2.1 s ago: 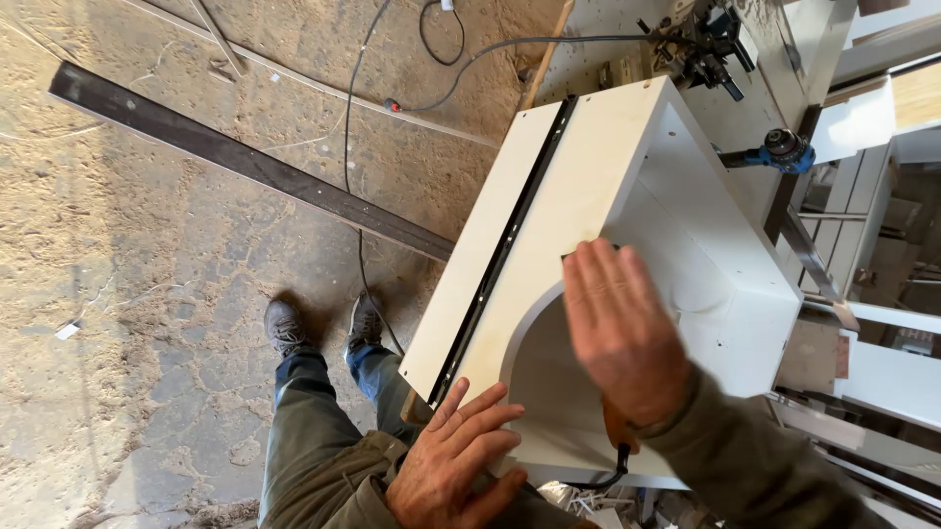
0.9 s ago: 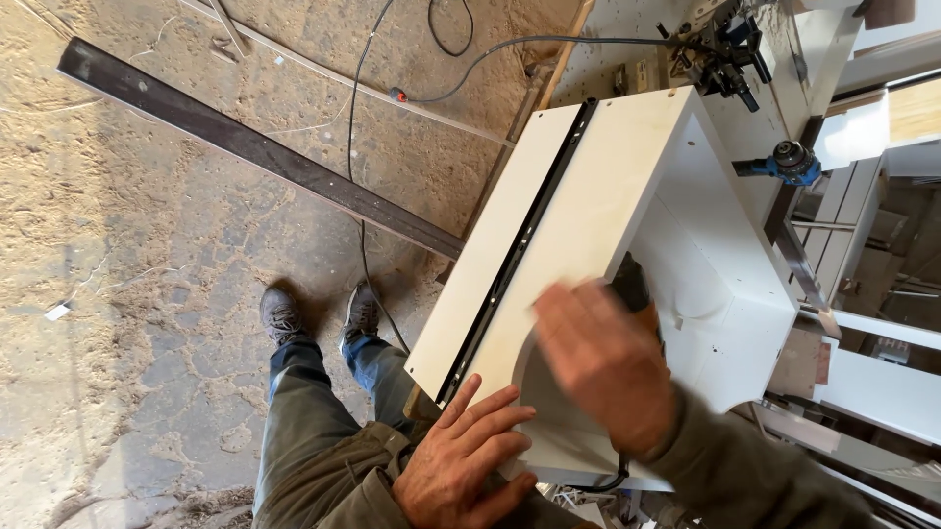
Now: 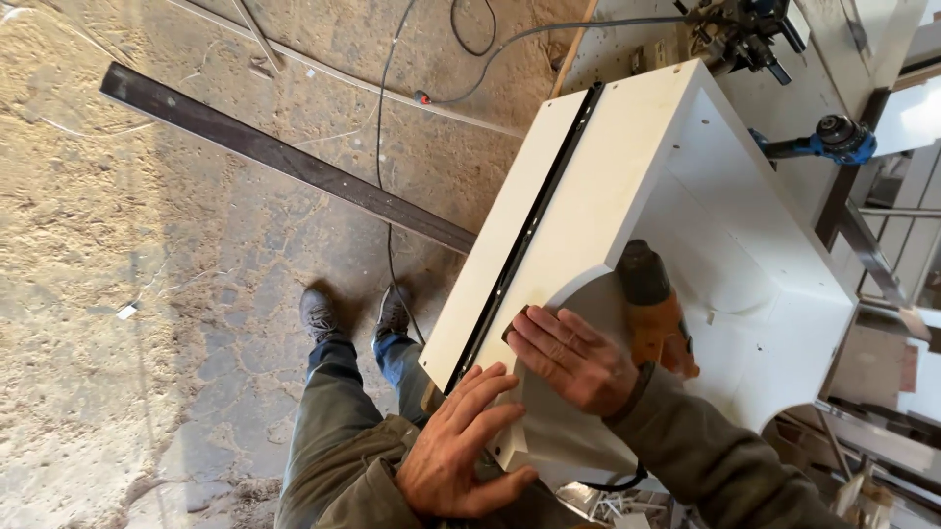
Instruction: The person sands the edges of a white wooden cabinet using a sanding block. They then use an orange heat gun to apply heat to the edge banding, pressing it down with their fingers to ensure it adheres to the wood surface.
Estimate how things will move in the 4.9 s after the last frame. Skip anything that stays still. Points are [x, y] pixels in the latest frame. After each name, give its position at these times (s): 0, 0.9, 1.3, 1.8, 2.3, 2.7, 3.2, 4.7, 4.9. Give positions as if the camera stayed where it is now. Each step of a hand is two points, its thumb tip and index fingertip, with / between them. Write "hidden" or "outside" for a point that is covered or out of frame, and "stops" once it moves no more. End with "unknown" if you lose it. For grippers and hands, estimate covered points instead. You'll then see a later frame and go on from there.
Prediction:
dark sandpaper sanding block: [525, 328] [733, 343] [709, 368] [754, 409] outside [406, 496] [260, 442] [503, 266] [532, 301]
left hand: [528, 477]/[518, 407] [581, 303]/[567, 193] [619, 295]/[602, 231] [580, 361]/[549, 291] [615, 275]/[695, 191] [632, 283]/[687, 233] [638, 272]/[657, 232] [664, 273]/[651, 269] [680, 279]/[645, 281]
right hand: [542, 355]/[517, 329] [735, 384]/[723, 355] [717, 402]/[704, 375] [765, 429]/[762, 401] outside [411, 517]/[424, 484] [266, 466]/[278, 446] [501, 250]/[508, 278] [519, 295]/[540, 332]

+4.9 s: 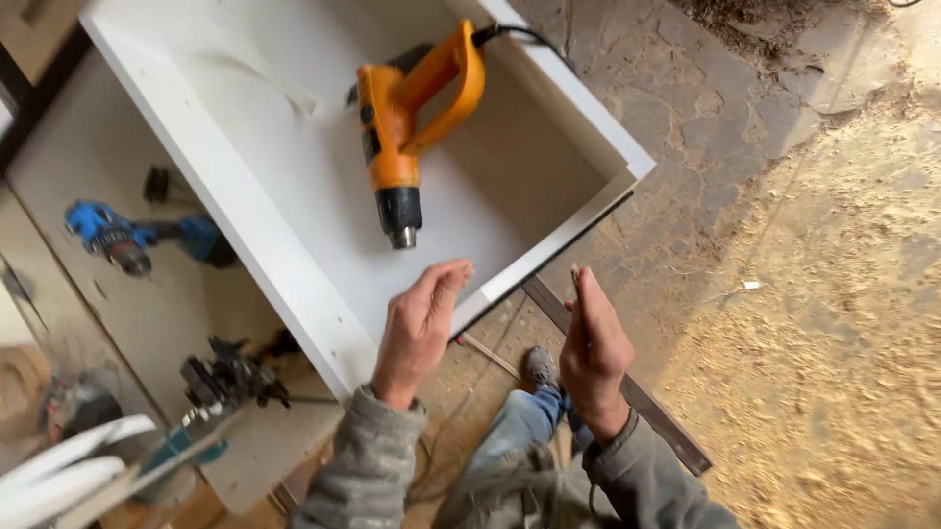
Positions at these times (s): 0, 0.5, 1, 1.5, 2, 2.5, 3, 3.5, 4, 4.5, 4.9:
dark sandpaper sanding block: [578, 297] [511, 274] [498, 285] [498, 286] [507, 284] [499, 292] [509, 271] [556, 219] [766, 181] [645, 285] [640, 300]
left hand: [455, 276]/[465, 264] [457, 270]/[480, 270] [460, 270]/[488, 275] [460, 272]/[492, 274] [462, 276]/[491, 276] [462, 285]/[490, 282] [498, 300]/[493, 271] [496, 288]/[494, 278] [566, 283]/[552, 236] [609, 264]/[602, 198] [627, 248]/[616, 178]
right hand: [582, 302]/[585, 273] [520, 284]/[519, 263] [484, 307]/[489, 290] [479, 305]/[485, 293] [491, 292]/[500, 283] [480, 308]/[482, 298] [500, 291]/[503, 277] [553, 238]/[553, 220] [747, 190]/[769, 159] [645, 320]/[652, 282] [638, 334]/[647, 298]

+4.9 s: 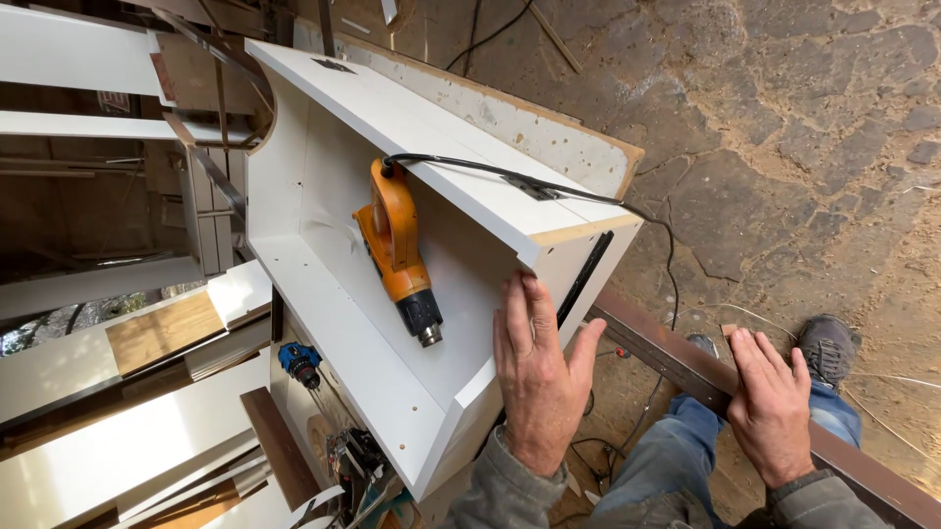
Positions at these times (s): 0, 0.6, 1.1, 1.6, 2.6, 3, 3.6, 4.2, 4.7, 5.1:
dark sandpaper sanding block: [732, 335] [731, 340] [730, 343] [722, 337] [514, 285] [517, 288] [529, 282] [668, 359] [700, 418] [659, 355]
left hand: [599, 328]/[526, 277] [624, 241]/[491, 227] [487, 287]/[501, 258] [517, 258]/[539, 286] [471, 287]/[482, 257] [473, 288]/[487, 262] [478, 289]/[492, 265] [474, 282]/[509, 272] [487, 276]/[519, 274] [478, 278]/[517, 271]
right hand: [746, 380]/[736, 334] [747, 382]/[737, 336] [744, 383]/[737, 337] [736, 360]/[733, 327] [543, 306]/[496, 271] [541, 301]/[501, 263] [549, 287]/[513, 253] [704, 371]/[641, 323] [723, 432]/[687, 379] [662, 382]/[653, 344]

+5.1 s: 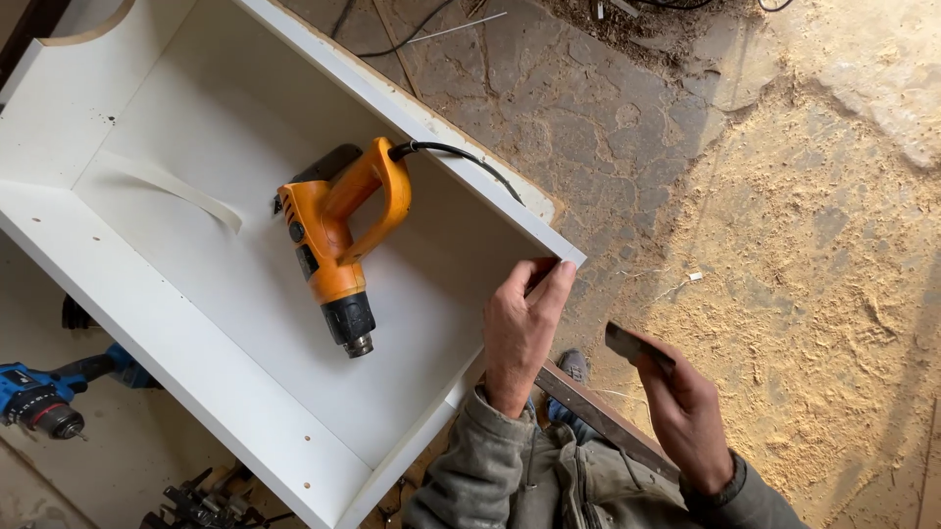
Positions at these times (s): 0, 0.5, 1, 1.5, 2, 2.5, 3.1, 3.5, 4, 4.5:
dark sandpaper sanding block: [637, 348] [595, 267] [586, 287] [584, 293] [579, 288] [581, 288] [575, 284] [575, 289] [576, 291] [601, 311]
left hand: [567, 266]/[564, 270] [552, 276]/[554, 273] [560, 286]/[567, 297] [544, 279]/[537, 278] [543, 272]/[543, 264] stops
right hand: [641, 367]/[630, 341] [613, 274]/[614, 264] [583, 327]/[610, 245] [567, 272]/[579, 266] [560, 265]/[576, 271] [560, 268]/[579, 276] [556, 265]/[574, 272] [555, 267]/[574, 277] [554, 267]/[577, 275] [579, 289]/[602, 295]

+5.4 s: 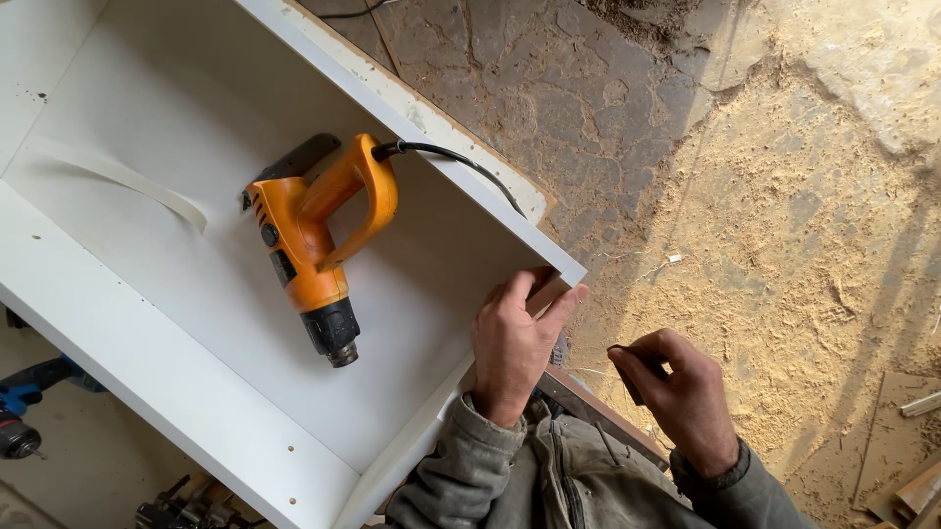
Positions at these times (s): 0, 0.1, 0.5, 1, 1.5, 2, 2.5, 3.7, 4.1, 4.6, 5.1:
dark sandpaper sanding block: [632, 373] [630, 373] [627, 371] [616, 372] [547, 411] [478, 405] [534, 386] [445, 382] [436, 387] [445, 381] [438, 379]
left hand: [588, 295]/[557, 286] [576, 290]/[550, 288] [562, 287]/[543, 288] [529, 302]/[529, 309] [536, 409]/[549, 395] [485, 445]/[491, 436] [491, 403]/[478, 340] [434, 427]/[374, 368] [424, 429]/[376, 367] [431, 434]/[381, 366] [442, 437]/[386, 367]
right hand: [616, 358]/[626, 360] [613, 359]/[625, 359] [610, 358]/[619, 359] [602, 353]/[606, 350] [557, 400]/[558, 380] [515, 452]/[469, 389] [560, 413]/[522, 380] [487, 398]/[434, 382] [487, 394]/[426, 380] [484, 404]/[432, 388] [462, 416]/[420, 397]

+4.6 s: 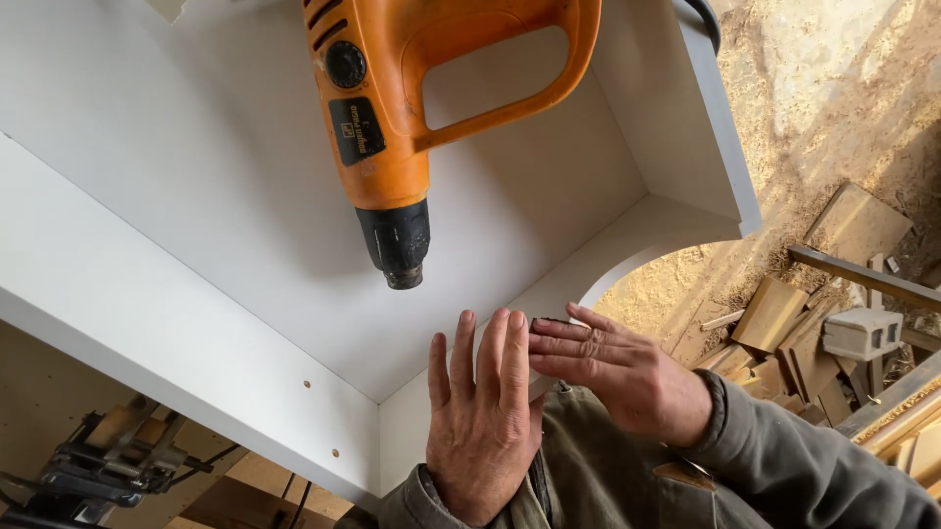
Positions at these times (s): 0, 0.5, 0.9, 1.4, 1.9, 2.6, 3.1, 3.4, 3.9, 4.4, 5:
dark sandpaper sanding block: [547, 329] [549, 329] [644, 237] [610, 264] [672, 233] [609, 259] [546, 334] [539, 342] [557, 311] [560, 303] [628, 247]
right hand: [593, 358]/[539, 338] [580, 373]/[533, 349] [651, 275]/[636, 227] [632, 283]/[609, 254] [685, 260]/[672, 223] [652, 291]/[589, 281] [619, 352]/[564, 322] [600, 347]/[553, 329] [625, 312]/[564, 306] [622, 325]/[553, 320] [633, 272]/[605, 246]

